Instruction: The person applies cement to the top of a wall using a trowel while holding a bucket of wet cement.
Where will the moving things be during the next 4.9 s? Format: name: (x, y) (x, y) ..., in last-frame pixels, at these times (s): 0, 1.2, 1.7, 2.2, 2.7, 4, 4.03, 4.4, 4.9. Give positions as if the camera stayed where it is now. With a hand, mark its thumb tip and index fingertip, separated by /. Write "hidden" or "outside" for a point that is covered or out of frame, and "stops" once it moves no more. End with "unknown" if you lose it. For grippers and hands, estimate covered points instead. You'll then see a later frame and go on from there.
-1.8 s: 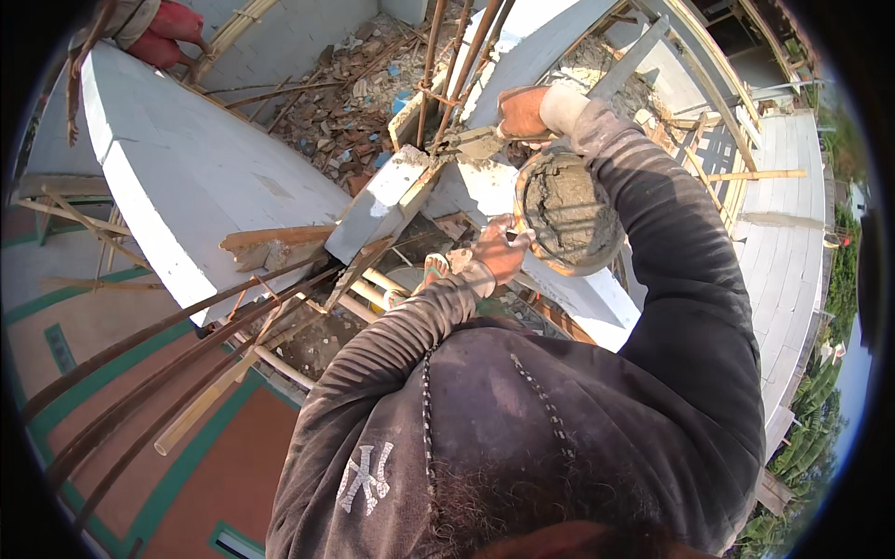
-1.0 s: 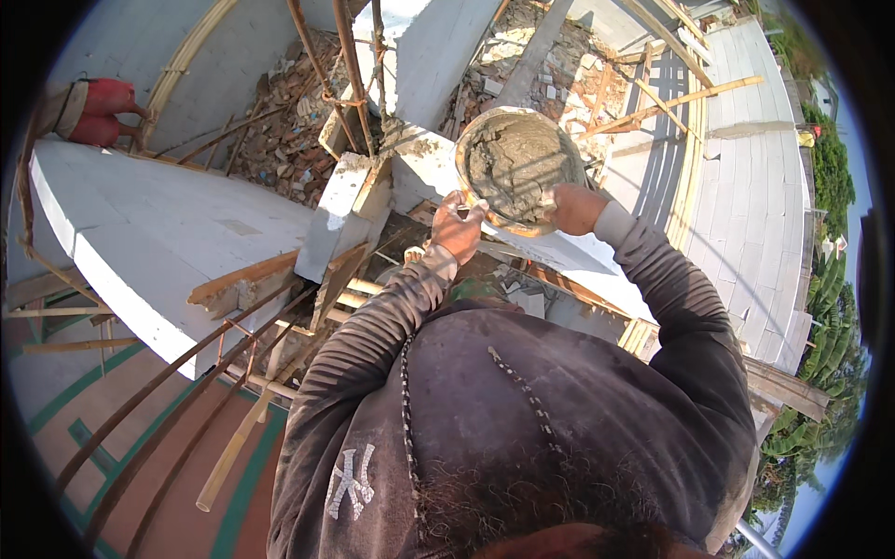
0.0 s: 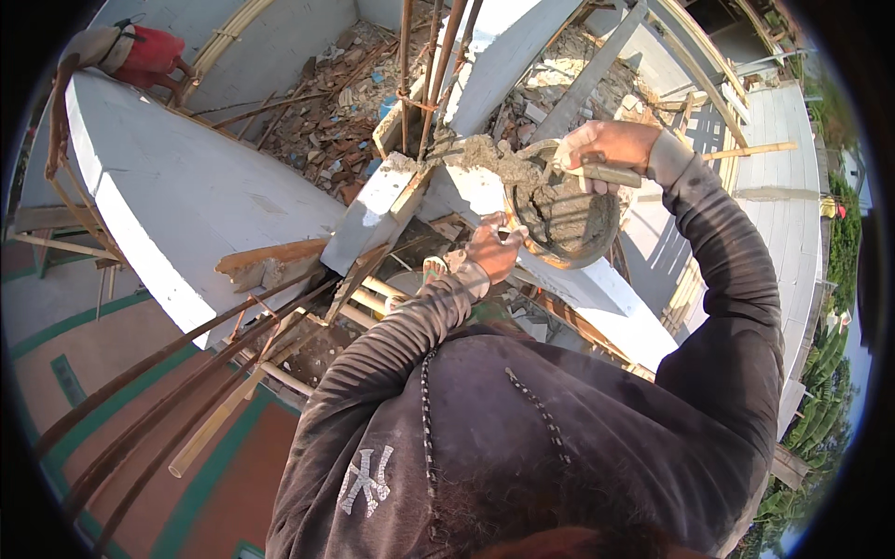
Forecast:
bucket of wet cement: (566, 210) (564, 202) (562, 201) (549, 223) (571, 207) (548, 190) (553, 196) (551, 195) (560, 203)
wooden-handled trowel: (543, 164) (562, 215) (597, 230) (456, 145) (469, 173) (422, 155) (430, 159) (422, 188) (402, 189)
left hand: (516, 232)/(509, 228) (523, 229)/(507, 221) (521, 226)/(505, 217) (525, 232)/(517, 226) (524, 236)/(515, 230) (500, 260)/(494, 243) (499, 259)/(495, 242) (512, 227)/(506, 220) (508, 226)/(501, 220)
right hand: (567, 160)/(561, 167) (575, 240)/(571, 230) (620, 245)/(613, 239) (473, 155)/(485, 159) (431, 218)/(442, 203) (437, 193)/(442, 176) (434, 195)/(439, 177) (405, 233)/(412, 222) (397, 197)/(389, 207)

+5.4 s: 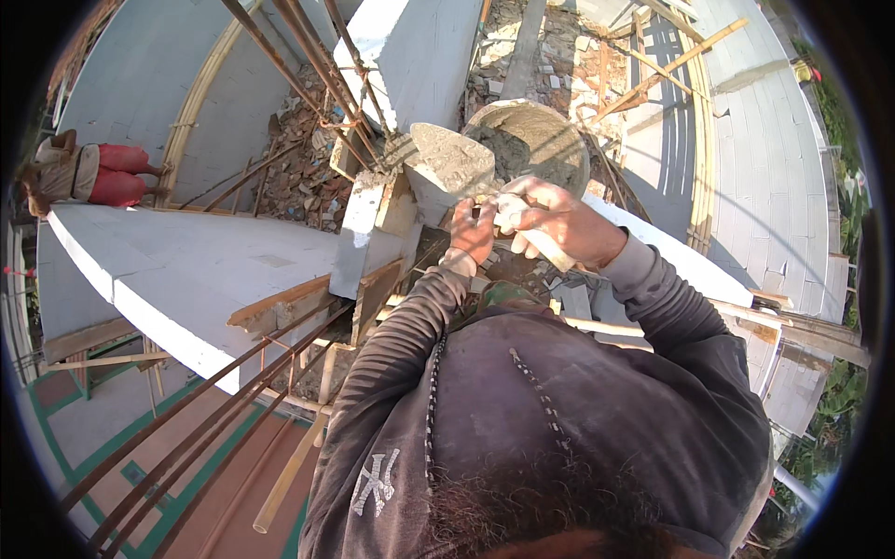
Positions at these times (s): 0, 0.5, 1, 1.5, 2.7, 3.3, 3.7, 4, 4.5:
bucket of wet cement: (531, 151) (521, 161) (513, 160) (504, 149) (492, 186) stops
wooden-handled trowel: (475, 179) (543, 168) (565, 164) (419, 133) (410, 175) (402, 167) (405, 169) (404, 166) (424, 166)
left hand: (474, 205)/(464, 204) (488, 201)/(485, 199) (500, 199)/(485, 197) (500, 206)/(497, 202) (412, 332)/(414, 337) (430, 406)/(419, 402) (403, 395)/(405, 398) (386, 382)/(395, 384) (382, 316)/(384, 312)
right hand: (523, 219)/(506, 209) (561, 183)/(555, 175) (588, 175)/(579, 173) (455, 165)/(446, 139) (414, 213)/(416, 190) (410, 194)/(413, 174) (420, 197)/(420, 175) (421, 192)/(422, 166) (426, 198)/(425, 197)

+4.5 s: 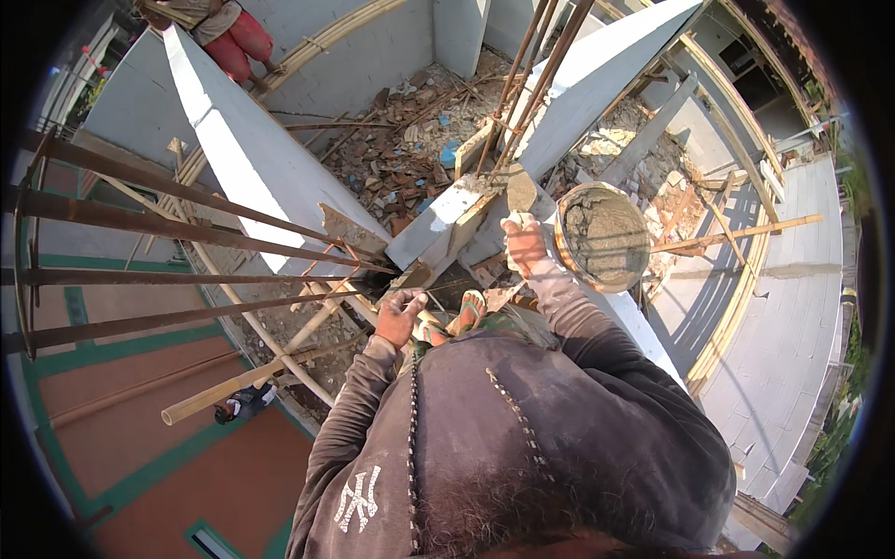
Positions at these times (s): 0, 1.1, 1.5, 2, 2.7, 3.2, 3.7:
wooden-handled trowel: (520, 200) (663, 109) (645, 86) (671, 108) (672, 119) (672, 109) (665, 100)
left hand: (420, 296)/(421, 295) (585, 25)/outside (577, 12)/outside (578, 13)/outside (584, 15)/outside stops
right hand: (507, 225)/(506, 224) (633, 84)/(632, 86) (621, 79)/(622, 78) (642, 90)/(646, 92) (616, 85)/(625, 86) (621, 84)/(630, 84) (568, 86)/(573, 75)

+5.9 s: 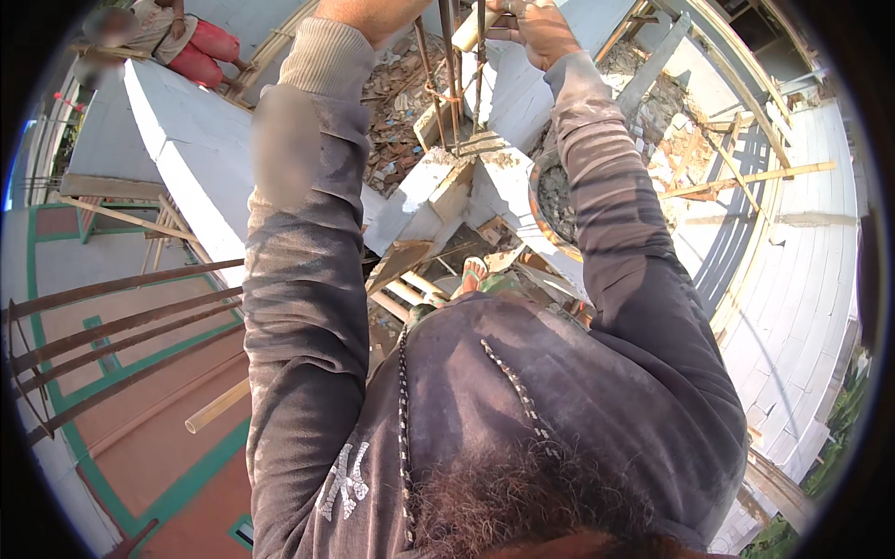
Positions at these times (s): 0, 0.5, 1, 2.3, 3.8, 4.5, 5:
bucket of wet cement: (554, 203) (554, 203) (554, 203) (554, 203) (507, 238) (459, 273) (452, 275)
wooden-handled trowel: (475, 25) outside (599, 1) (601, 53) (556, 241) (533, 178) (491, 160)
left hand: outside outside outside outside (472, 264)/(470, 263) (435, 301)/(430, 292) (430, 306)/(425, 293)
right hand: (482, 32)/(478, 20) outside outside (609, 55)/(612, 37) (586, 254)/(578, 257) (529, 206)/(532, 201) (498, 182)/(505, 171)

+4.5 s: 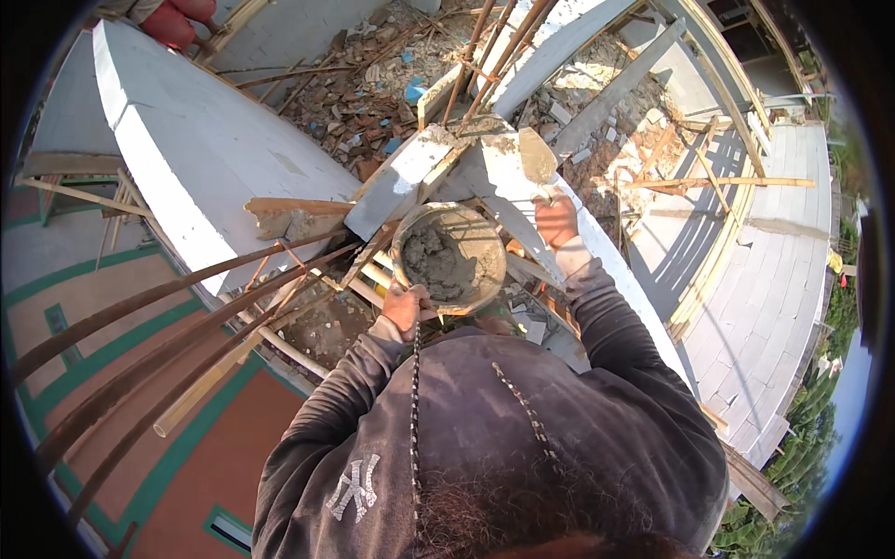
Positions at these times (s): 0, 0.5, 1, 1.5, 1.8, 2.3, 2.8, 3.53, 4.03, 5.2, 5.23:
bucket of wet cement: (449, 259) (440, 260) (440, 260) (442, 255) (442, 252) (443, 257) (442, 255) (441, 254) (432, 279) (390, 354) (387, 358)
wooden-handled trowel: (538, 168) (499, 144) (506, 136) (520, 163) (524, 163) (489, 150) (506, 153) (597, 184) (600, 181) (409, 304) (406, 307)
left hand: (425, 289)/(419, 277) (419, 293)/(413, 278) (419, 292)/(416, 284) (423, 288)/(417, 280) (422, 290)/(417, 276) (422, 287)/(421, 285) (426, 288)/(417, 277) (429, 289)/(419, 274) (415, 313)/(407, 294) (396, 373)/(372, 356) (396, 375)/(371, 359)
right hand: (532, 196)/(533, 191) (505, 168)/(512, 156) (524, 146)/(524, 152) (545, 179)/(535, 186) (521, 190)/(524, 190) (488, 179)/(490, 177) (513, 177)/(523, 160) (585, 196)/(585, 200) (578, 198)/(600, 197) (435, 306)/(432, 291) (426, 307)/(423, 292)

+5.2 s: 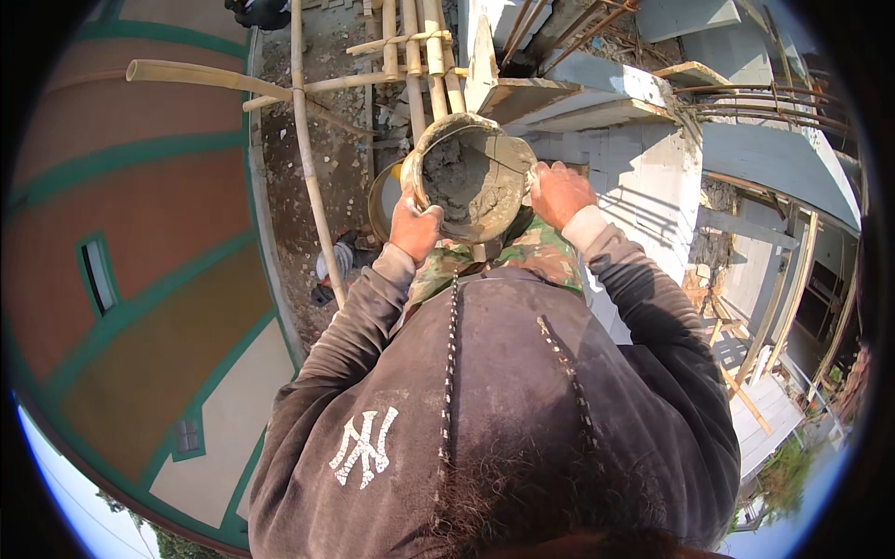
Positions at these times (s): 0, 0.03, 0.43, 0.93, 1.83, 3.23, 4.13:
bucket of wet cement: (470, 179) (466, 179) (447, 202) (459, 204) (442, 223) (404, 260) (490, 359)
wooden-handled trowel: (513, 164) (507, 164) (462, 196) (496, 226) (590, 117) (398, 245) (468, 352)
left hand: (441, 208)/(433, 170) (439, 210)/(431, 171) (423, 227)/(420, 191) (430, 237)/(419, 199) (437, 259)/(414, 240) (423, 274)/(408, 278) (518, 350)/(516, 350)
right hand: (537, 187)/(542, 175) (528, 180)/(534, 168) (482, 210)/(482, 198) (535, 253)/(529, 246) (574, 133)/(580, 118) (412, 239)/(406, 228) (419, 444)/(424, 460)

